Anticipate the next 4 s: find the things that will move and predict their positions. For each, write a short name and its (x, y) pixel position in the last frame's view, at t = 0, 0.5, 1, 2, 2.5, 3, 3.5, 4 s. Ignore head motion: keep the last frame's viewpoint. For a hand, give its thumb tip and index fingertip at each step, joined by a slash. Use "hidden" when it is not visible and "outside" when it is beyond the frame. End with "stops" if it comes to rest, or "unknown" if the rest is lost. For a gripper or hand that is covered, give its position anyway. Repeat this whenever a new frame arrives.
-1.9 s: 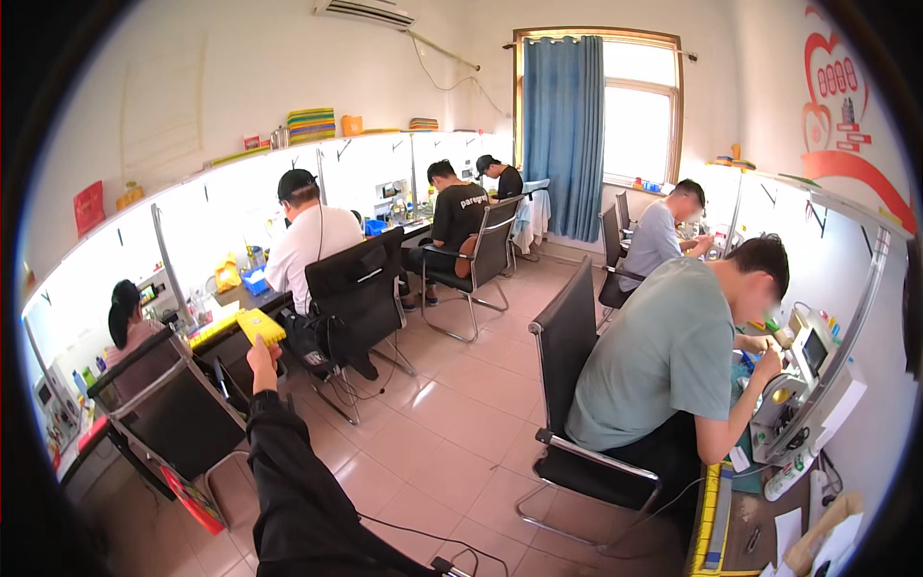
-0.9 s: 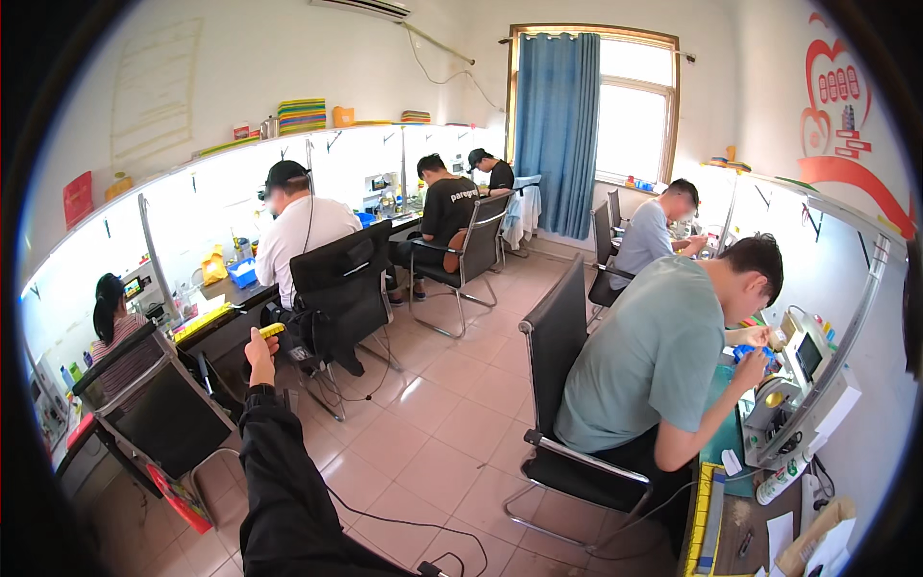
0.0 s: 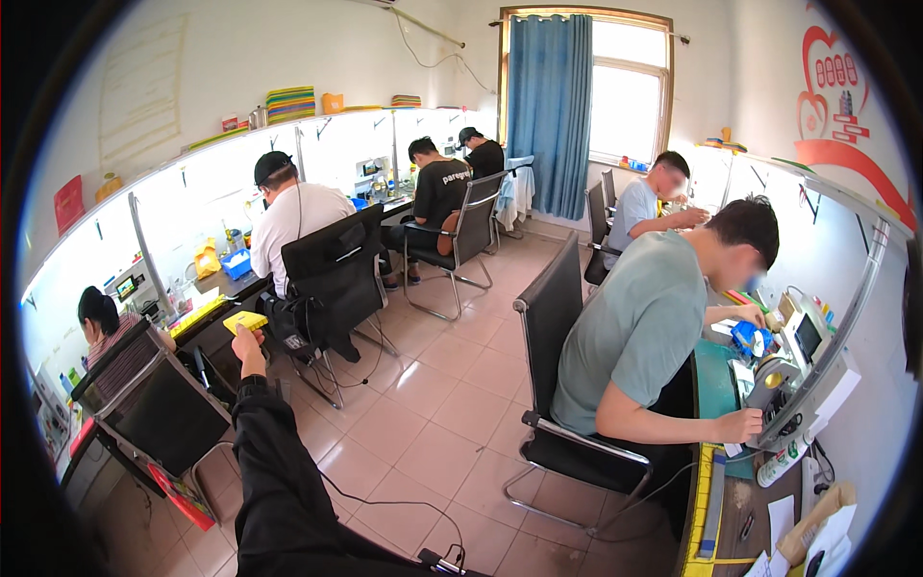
yellow foam winding board: (245, 322) (267, 320) (263, 311) hidden hidden hidden hidden hidden
left hand: (236, 321)/(251, 328) (240, 319)/(255, 327) (297, 317)/(295, 303) (466, 370)/(472, 363) (465, 425)/(472, 422) (441, 417)/(449, 418) (443, 413)/(451, 418) (475, 427)/(481, 434)

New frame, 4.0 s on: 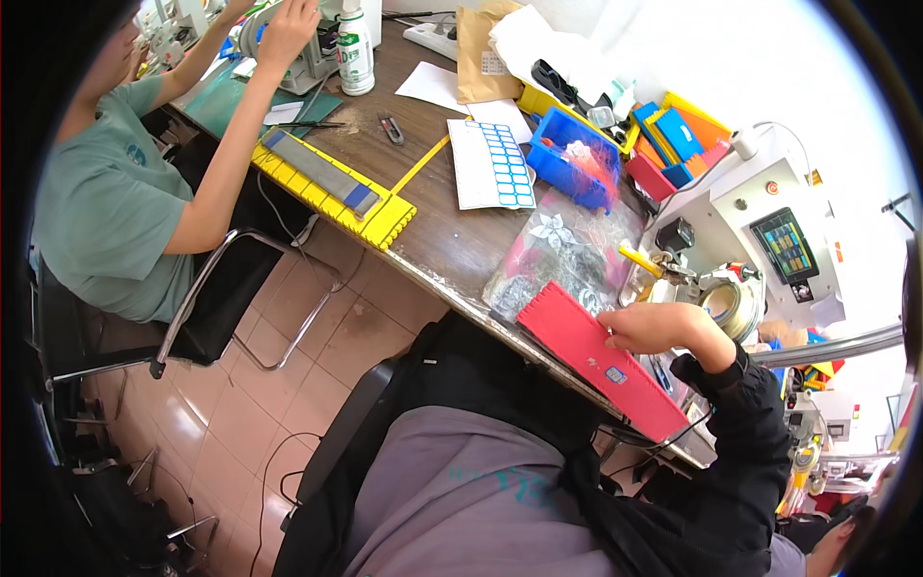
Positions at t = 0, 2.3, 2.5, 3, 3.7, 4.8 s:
long red notched foam board: (601, 361) (601, 355) (612, 363) (628, 369) (605, 374) (591, 361)
left hand: (195, 397)/(202, 392) (221, 278)/(265, 193) (520, 331)/(554, 298) (548, 346)/(568, 344) (511, 371)/(547, 346) (456, 219)/(473, 173)
right hand: (614, 343)/(612, 332) (611, 400)/(633, 362) (602, 410)/(630, 360) (629, 424)/(630, 402) (611, 440)/(632, 398) (613, 422)/(633, 381)

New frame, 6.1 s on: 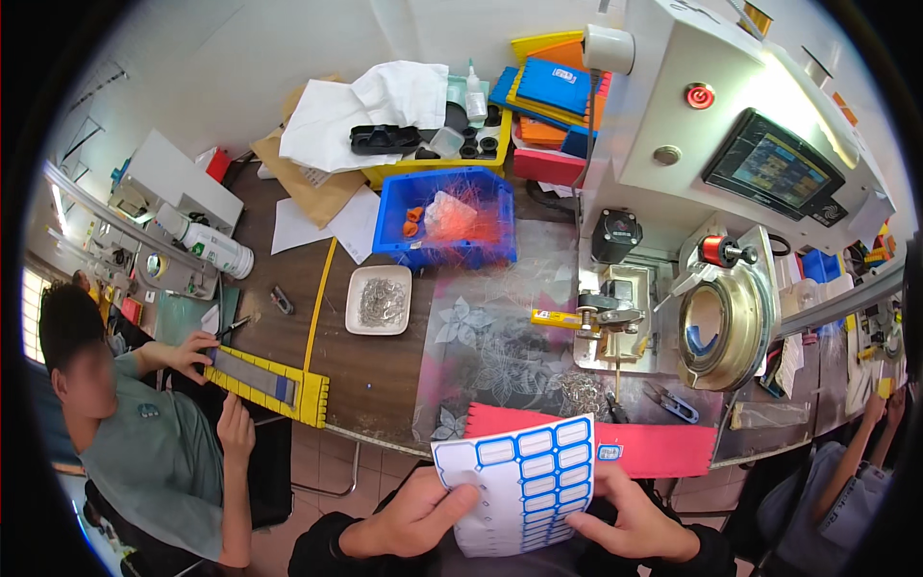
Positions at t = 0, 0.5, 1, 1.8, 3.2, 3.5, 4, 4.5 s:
sheet of blue-bordered labels: (519, 485) (531, 536) (538, 531) (539, 528) (374, 313) stops
small blue-bordered sticker label: hidden hidden hidden hidden (560, 501) (557, 507) (556, 515) (598, 473)
left hand: (481, 502)/(501, 471) (522, 552)/(546, 541) (520, 556)/(538, 538) (521, 556)/(533, 538) (504, 532)/(511, 530) (533, 526)/(538, 528) (534, 521)/(533, 519) (551, 491)/(567, 477)
right hand: (567, 523)/(566, 473) (529, 558)/(529, 512) (544, 544)/(535, 522) (545, 539)/(550, 524) (559, 512)/(559, 508) (549, 522)/(552, 516) (564, 521)/(582, 498) (604, 477)/(615, 472)

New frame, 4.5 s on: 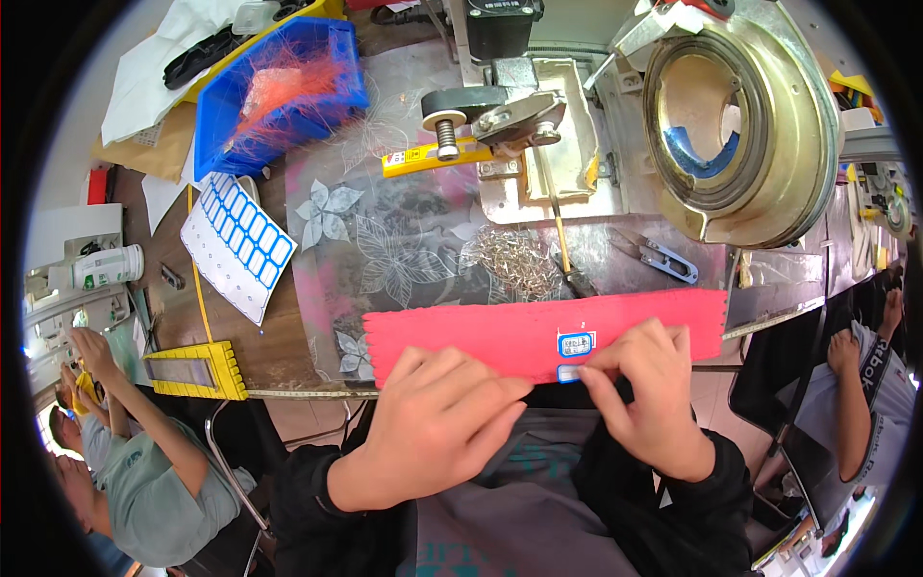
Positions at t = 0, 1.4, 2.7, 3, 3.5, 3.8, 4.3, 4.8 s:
small blue-bordered sticker label: (571, 374) (566, 343) (546, 337) (546, 337) (546, 337) hidden hidden hidden
paper note with handwritten numbers: (801, 213) (801, 213) (801, 213) (803, 213) (688, 334) (593, 340) (599, 327) (577, 327)
left hand: (509, 412)/(524, 395) (507, 379)/(545, 352) (490, 373)/(531, 350) (486, 375)/(524, 353) (497, 387)/(529, 358) (509, 388)/(547, 363) (517, 393)/(536, 376) (531, 406)/(555, 374)
right hand: (580, 378)/(595, 372) (586, 345)/(613, 330) (787, 243)/(791, 210) (789, 249)/(791, 225) (676, 392)/(675, 369) (604, 426)/(621, 381) (606, 395)/(609, 381) (614, 381)/(623, 358)

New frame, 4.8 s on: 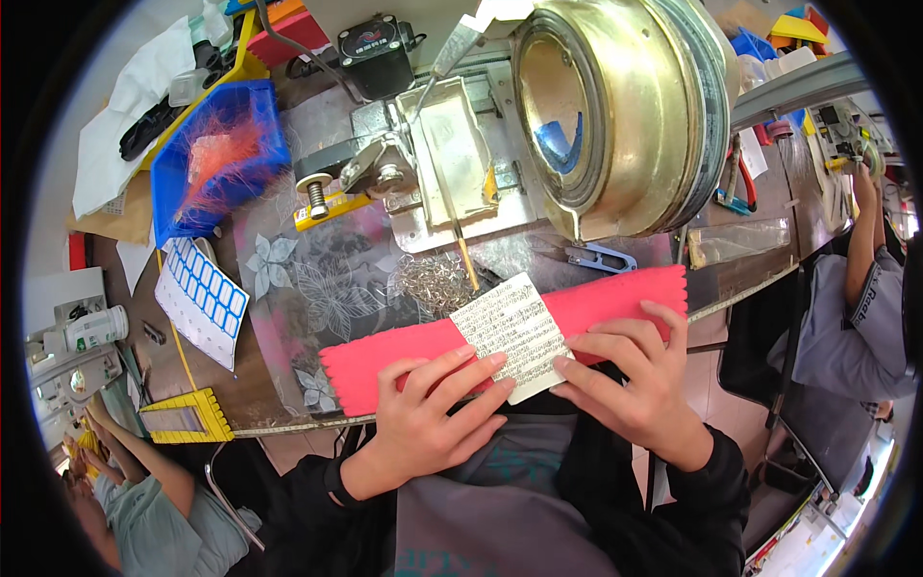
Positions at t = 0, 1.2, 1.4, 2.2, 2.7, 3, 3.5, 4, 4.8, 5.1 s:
paper note with handwritten numbers: (512, 339) (528, 316) (521, 319) (525, 321) (528, 321) (516, 318) stops
gray pen: hidden hidden hidden hidden (781, 226) (706, 369) (635, 404) (626, 406) stops
left hand: (491, 418)/(505, 386) (492, 400)/(550, 370) (483, 405)/(545, 375) (480, 409)/(551, 377) (489, 405)/(554, 378) (489, 400)/(548, 371) (495, 399)/(550, 371) stops
right hand: (567, 386)/(569, 363) (586, 383)/(579, 373) (589, 382)/(586, 376) (740, 177)/(727, 146) (756, 193)/(761, 196) (692, 379)/(682, 334) (580, 391)/(583, 380) (554, 413)/(579, 378) (553, 406)/(581, 378) (553, 403)/(584, 377)

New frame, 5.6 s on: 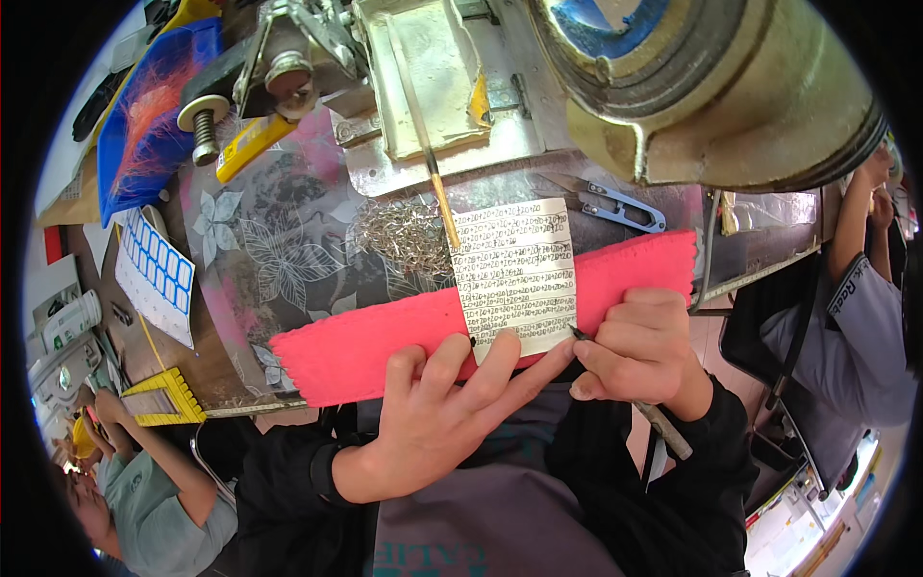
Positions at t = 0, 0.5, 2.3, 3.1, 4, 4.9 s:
right hand: (548, 386)/(588, 354) (547, 391)/(584, 356) (554, 386)/(595, 357) (553, 374)/(595, 352) (549, 381)/(592, 355) (565, 402)/(592, 354)

